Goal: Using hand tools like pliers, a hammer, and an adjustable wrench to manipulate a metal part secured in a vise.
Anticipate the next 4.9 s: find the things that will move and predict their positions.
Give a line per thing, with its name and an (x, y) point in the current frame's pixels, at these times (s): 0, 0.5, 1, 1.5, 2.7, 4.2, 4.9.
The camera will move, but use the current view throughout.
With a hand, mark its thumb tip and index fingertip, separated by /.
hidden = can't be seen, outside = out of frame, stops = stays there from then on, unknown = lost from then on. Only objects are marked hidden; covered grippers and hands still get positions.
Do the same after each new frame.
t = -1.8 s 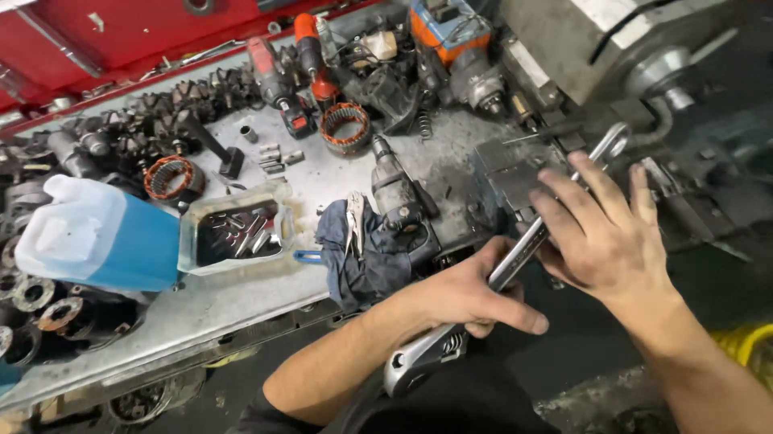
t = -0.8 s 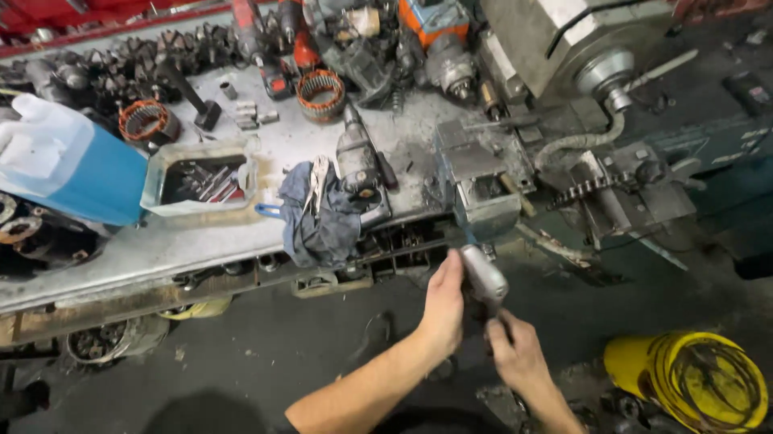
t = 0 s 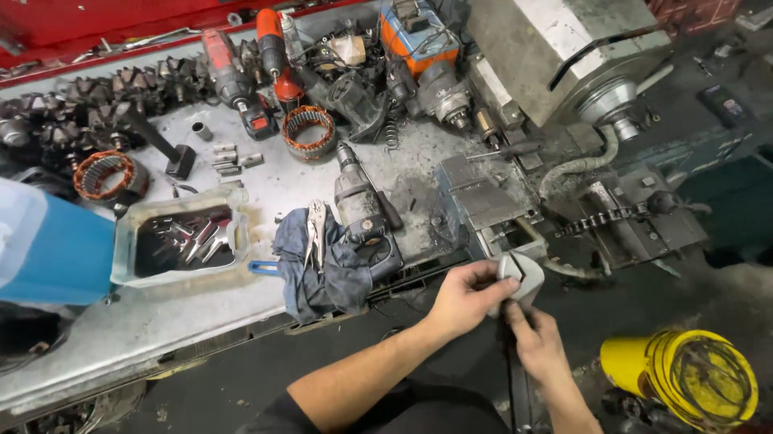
large silver adjustable wrench: (517, 350) (542, 346) (555, 344) (560, 340) (570, 335) (586, 334) (577, 336)
left hand: (511, 285)/(514, 273) (507, 267)/(512, 268) (513, 265)/(518, 269) (511, 261)/(519, 262) (532, 255)/(540, 237) (544, 263)/(541, 240) (530, 271)/(545, 236)
right hand: (512, 310)/(507, 320) (521, 302)/(525, 321) (526, 302)/(533, 322) (530, 298)/(533, 318) (538, 296)/(545, 319) (545, 293)/(539, 301) (535, 293)/(531, 305)

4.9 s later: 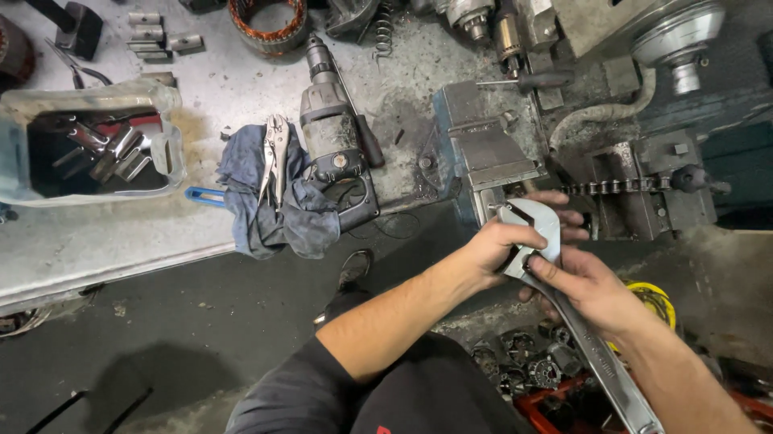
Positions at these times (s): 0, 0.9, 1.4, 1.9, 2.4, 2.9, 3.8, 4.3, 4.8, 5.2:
large silver adjustable wrench: (575, 318) (567, 311) (567, 314) (574, 316) (529, 304) (474, 318) (393, 269) (479, 315) (560, 309) (565, 299)
left hand: (540, 241)/(566, 199) (550, 238)/(557, 204) (546, 237)/(556, 204) (541, 233)/(551, 197) (515, 179)/(554, 202) (458, 238)/(506, 271) (428, 259)/(414, 281) (484, 317)/(471, 318) (518, 217)/(518, 218) (528, 213)/(534, 217)
right hand: (537, 262)/(527, 271) (541, 262)/(529, 268) (535, 258)/(524, 262) (557, 295)/(532, 280) (549, 397)/(532, 406) (450, 411)/(444, 399) (469, 230)/(431, 230) (501, 230)/(476, 249) (524, 249)/(514, 263) (530, 256)/(520, 266)

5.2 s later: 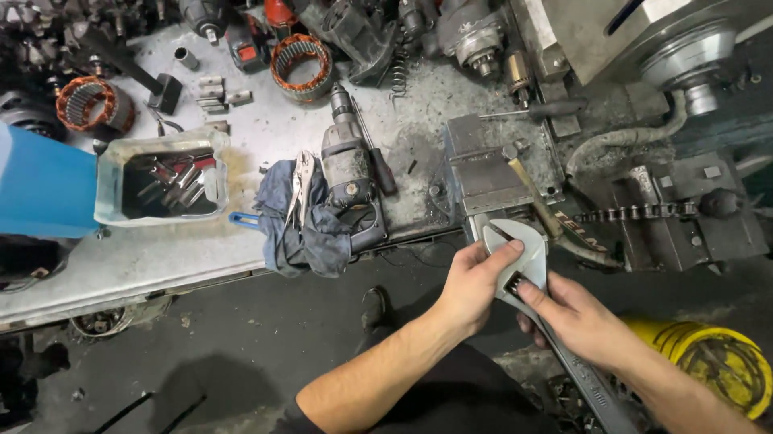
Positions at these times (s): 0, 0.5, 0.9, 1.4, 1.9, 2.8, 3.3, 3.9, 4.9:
large silver adjustable wrench: (558, 335) (550, 332) (550, 334) (543, 334) (541, 331) (542, 347) (514, 346) (490, 354) (481, 327)
left hand: (514, 245)/(524, 249) (508, 244)/(517, 242) (521, 250)/(538, 224) (519, 249)/(538, 232) (518, 249)/(541, 234) (489, 209)/(496, 213) (488, 179)/(493, 222) (497, 172)/(503, 217) (499, 153)/(504, 203)
right hand: (525, 289)/(519, 299) (526, 294)/(520, 305) (516, 285)/(519, 305) (523, 291)/(509, 293) (514, 280)/(504, 286) (508, 293)/(504, 295) (488, 282)/(488, 288) (481, 279)/(477, 285) outside

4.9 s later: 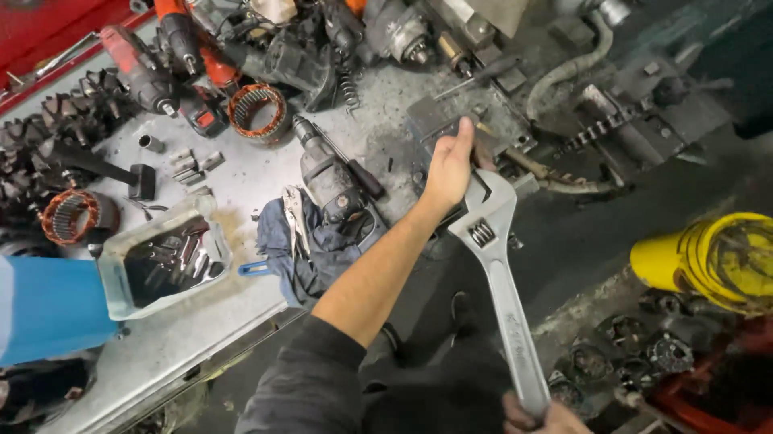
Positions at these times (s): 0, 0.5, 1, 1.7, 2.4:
large silver adjustable wrench: (504, 289) (459, 297) (440, 270) (411, 241) (381, 238)
left hand: (469, 119)/(487, 164) (479, 111)/(486, 153) (436, 337)/(426, 308) (388, 283)/(384, 263) (328, 272)/(329, 245)
right hand: outside/(529, 419) (412, 417)/(432, 413) unknown

